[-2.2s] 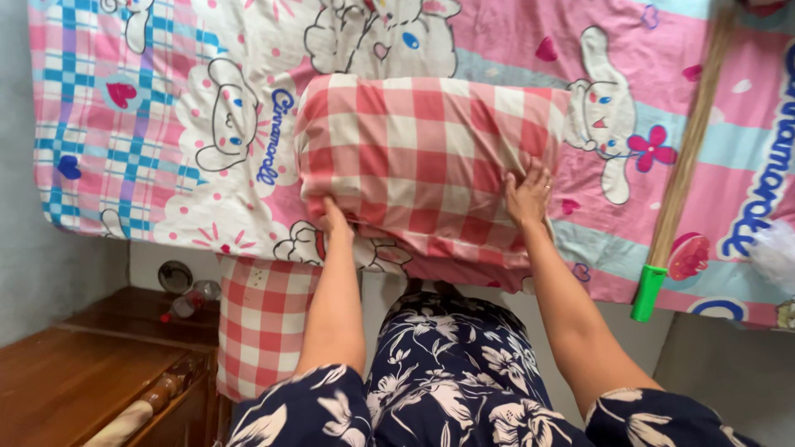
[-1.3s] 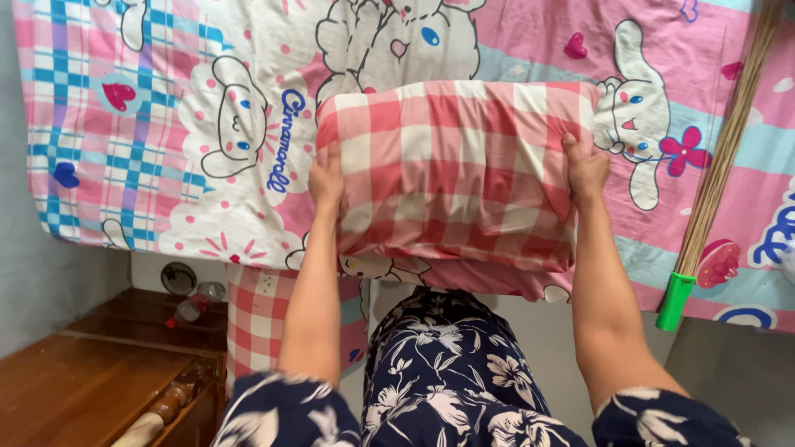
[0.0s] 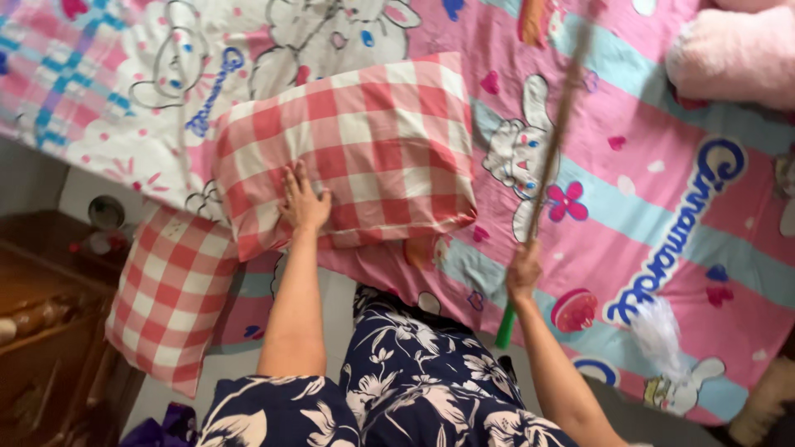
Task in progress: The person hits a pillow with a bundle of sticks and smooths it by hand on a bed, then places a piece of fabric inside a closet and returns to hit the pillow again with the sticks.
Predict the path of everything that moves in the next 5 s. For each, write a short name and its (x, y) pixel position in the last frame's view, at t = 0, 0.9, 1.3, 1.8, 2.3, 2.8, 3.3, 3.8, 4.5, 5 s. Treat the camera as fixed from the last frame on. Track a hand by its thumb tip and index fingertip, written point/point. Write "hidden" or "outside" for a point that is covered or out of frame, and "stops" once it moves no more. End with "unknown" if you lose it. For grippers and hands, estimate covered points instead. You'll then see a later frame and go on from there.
stick broom with green handle: (550, 161) (465, 141) (408, 141) (439, 128) (328, 250) (302, 193) (284, 292) (263, 205) (406, 170) (400, 148)
left hand: (328, 191)/(297, 161) (373, 223)/(370, 208) (351, 206)/(328, 193) (336, 224)/(333, 217) (325, 273)/(315, 265) (342, 285)/(337, 279) (343, 286)/(341, 280) (272, 223)/(247, 213) (301, 176)/(268, 164) (343, 163)/(313, 141)
right hand: (519, 241)/(525, 237) (468, 221)/(470, 216) (426, 188)/(429, 180) (448, 186)/(453, 185) (376, 273)/(377, 255) (342, 217)/(340, 208) (336, 292)/(338, 286) (311, 250)/(311, 229) (410, 212)/(415, 212) (431, 184)/(435, 178)

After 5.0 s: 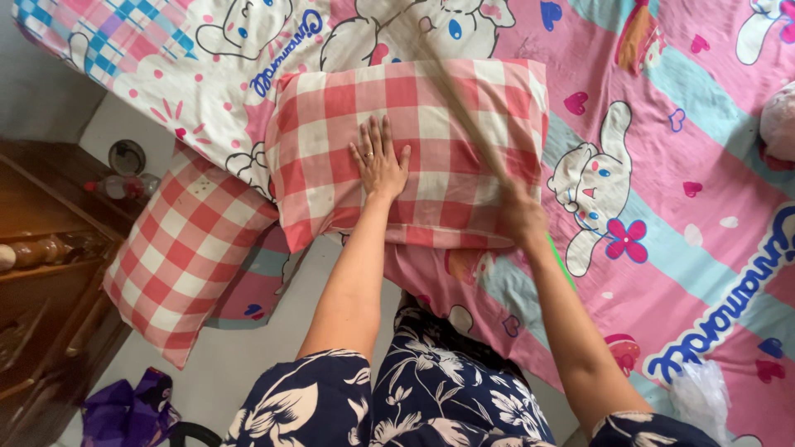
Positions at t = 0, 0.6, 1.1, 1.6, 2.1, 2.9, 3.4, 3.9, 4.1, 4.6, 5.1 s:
stick broom with green handle: (478, 143) (527, 145) (550, 223) (588, 156) (584, 155) (419, 279) (466, 103) (433, 243) (545, 163) (573, 158) (573, 158)
left hand: (408, 147)/(383, 118) (460, 143)/(458, 110) (471, 184)/(474, 141) (470, 189)/(472, 184) (471, 186)/(468, 180) (317, 168)/(301, 155) (284, 183)/(269, 169) (299, 177)/(285, 164) (330, 161)/(315, 147) (364, 107)/(344, 84) (384, 102)/(353, 73)
right hand: (503, 188)/(508, 182) (512, 208)/(523, 200) (510, 266)/(511, 268) (581, 198)/(584, 195) (574, 191)/(583, 195) (461, 282)/(458, 273) (451, 135)/(455, 128) (442, 269)/(443, 251) (521, 219)/(534, 212) (501, 133)/(523, 115) (455, 103)/(473, 73)

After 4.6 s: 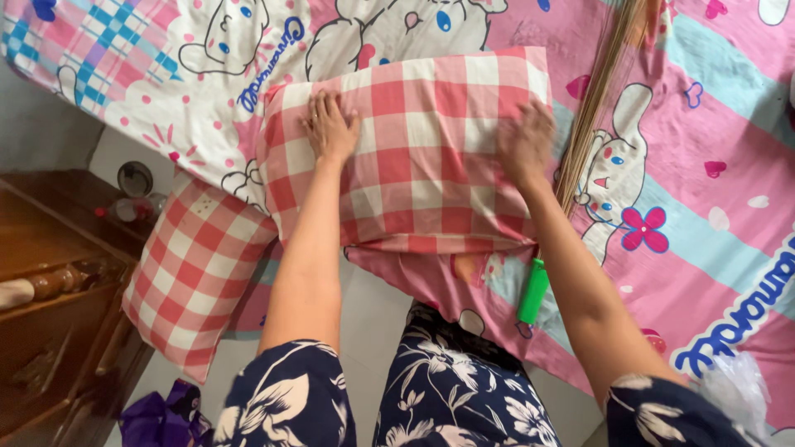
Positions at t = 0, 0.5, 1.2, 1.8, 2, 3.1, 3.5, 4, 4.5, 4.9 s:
red and white checkered pillow: (410, 155) (406, 157) (413, 197) (418, 153) (418, 180) (412, 172) (410, 167) (409, 168) (414, 157) (407, 161)
left hand: (355, 114)/(333, 91) (375, 107)/(341, 79) (368, 182)/(332, 142) (393, 261)/(370, 236) (435, 267)/(414, 236) (356, 257)/(345, 249) (310, 205)/(282, 206) (278, 178)/(278, 176) (327, 187)/(322, 182) (357, 217)/(339, 190)
right hand: (502, 129)/(524, 107) (450, 100)/(468, 66) (482, 154)/(488, 136) (493, 230)/(503, 196) (494, 247)/(499, 211) (580, 272)/(592, 254) (537, 280)/(543, 266) (377, 177)/(377, 177) (304, 102)/(302, 107) (482, 109)/(494, 93)

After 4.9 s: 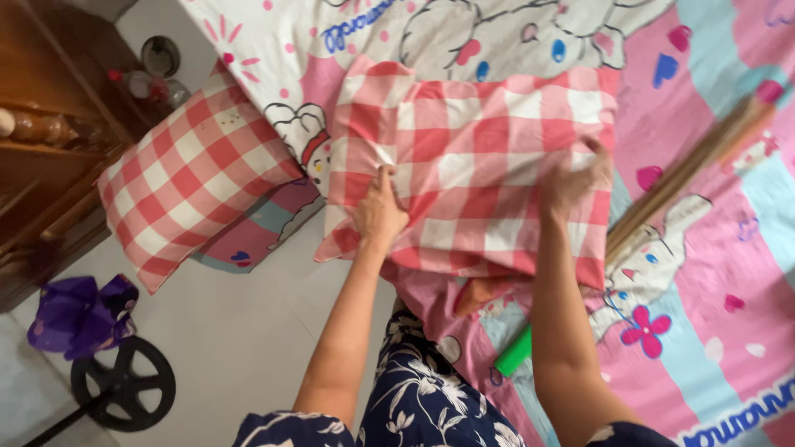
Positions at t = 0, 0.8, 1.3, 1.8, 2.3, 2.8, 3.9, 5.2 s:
red and white checkered pillow: (470, 171) (472, 184) (478, 183) (465, 185) (453, 180) (463, 176) (470, 188) (470, 188)
stick broom with green handle: (636, 217) (636, 217) (636, 217) (636, 217) (636, 217) (636, 217) (636, 217) (530, 237)
left hand: (395, 204)/(390, 170) (473, 225)/(455, 181) (421, 227)/(397, 203) (370, 248)/(341, 232) (364, 267)/(347, 250) (388, 266)/(374, 242) (455, 207)/(452, 175) (454, 209)/(454, 177)
right hand: (563, 153)/(582, 143) (599, 264)/(601, 268) (555, 189)/(576, 163) (435, 138)/(440, 110) (370, 193)/(362, 163) (393, 128)/(399, 110) (597, 250)/(578, 262) (554, 307)/(557, 307)

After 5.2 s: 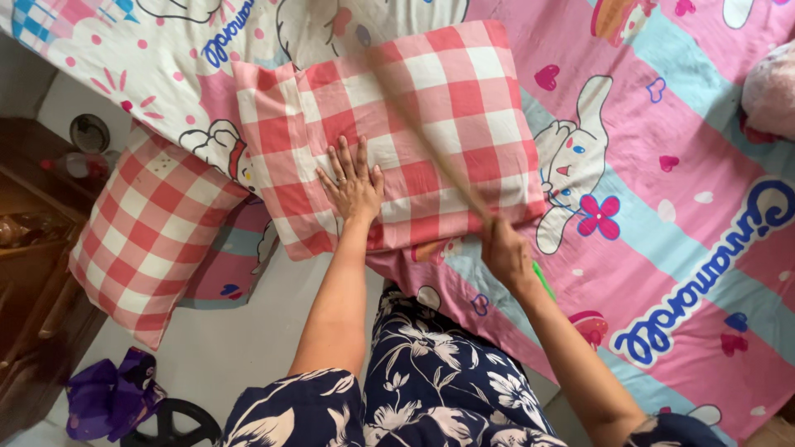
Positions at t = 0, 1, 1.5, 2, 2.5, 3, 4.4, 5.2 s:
stick broom with green handle: (447, 168) (465, 145) (358, 114) (394, 86) (355, 140) (393, 301) (396, 187) (503, 186)
left hand: (376, 168)/(360, 138) (336, 169)/(299, 154) (337, 180)/(293, 170) (335, 185)/(294, 173) (279, 228)/(274, 206) (229, 280)/(224, 259) (238, 219)/(199, 221) (364, 172)/(343, 142)
right hand: (491, 224)/(496, 223) (484, 185)/(494, 173) (405, 144)/(417, 139) (413, 103)/(414, 89) (379, 159)/(387, 150) (413, 294)/(416, 278) (459, 251)/(464, 246) (503, 247)/(513, 250)

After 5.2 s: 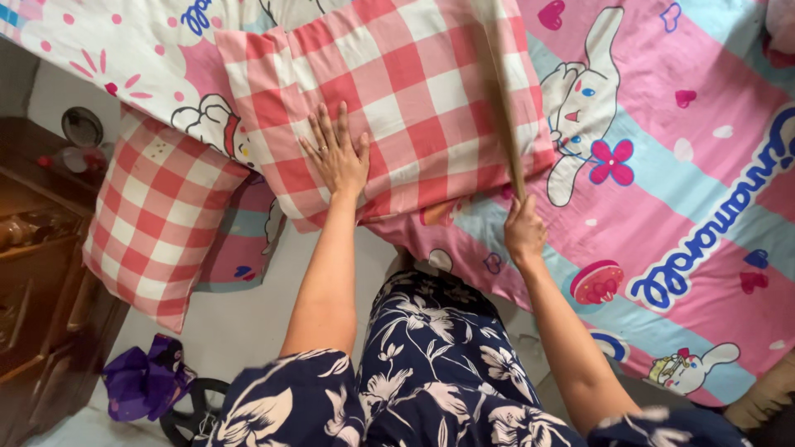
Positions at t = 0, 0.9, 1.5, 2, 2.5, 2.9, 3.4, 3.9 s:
stick broom with green handle: (509, 137) (557, 185) (470, 112) (537, 108) (371, 98) (515, 82) (356, 119) (523, 104)
left hand: (365, 135)/(340, 105) (425, 138)/(416, 102) (387, 116)/(378, 79) (384, 117)/(369, 79) (331, 100)/(307, 73) (328, 102)/(305, 75) (332, 139)/(309, 116) (329, 144)/(304, 122)
right hand: (514, 201)/(524, 204) (539, 230)/(545, 233) (495, 161)/(501, 158) (523, 147)/(534, 148) (435, 154)/(442, 147) (515, 136)/(527, 140) (429, 175)/(432, 156) (520, 161)/(534, 159)

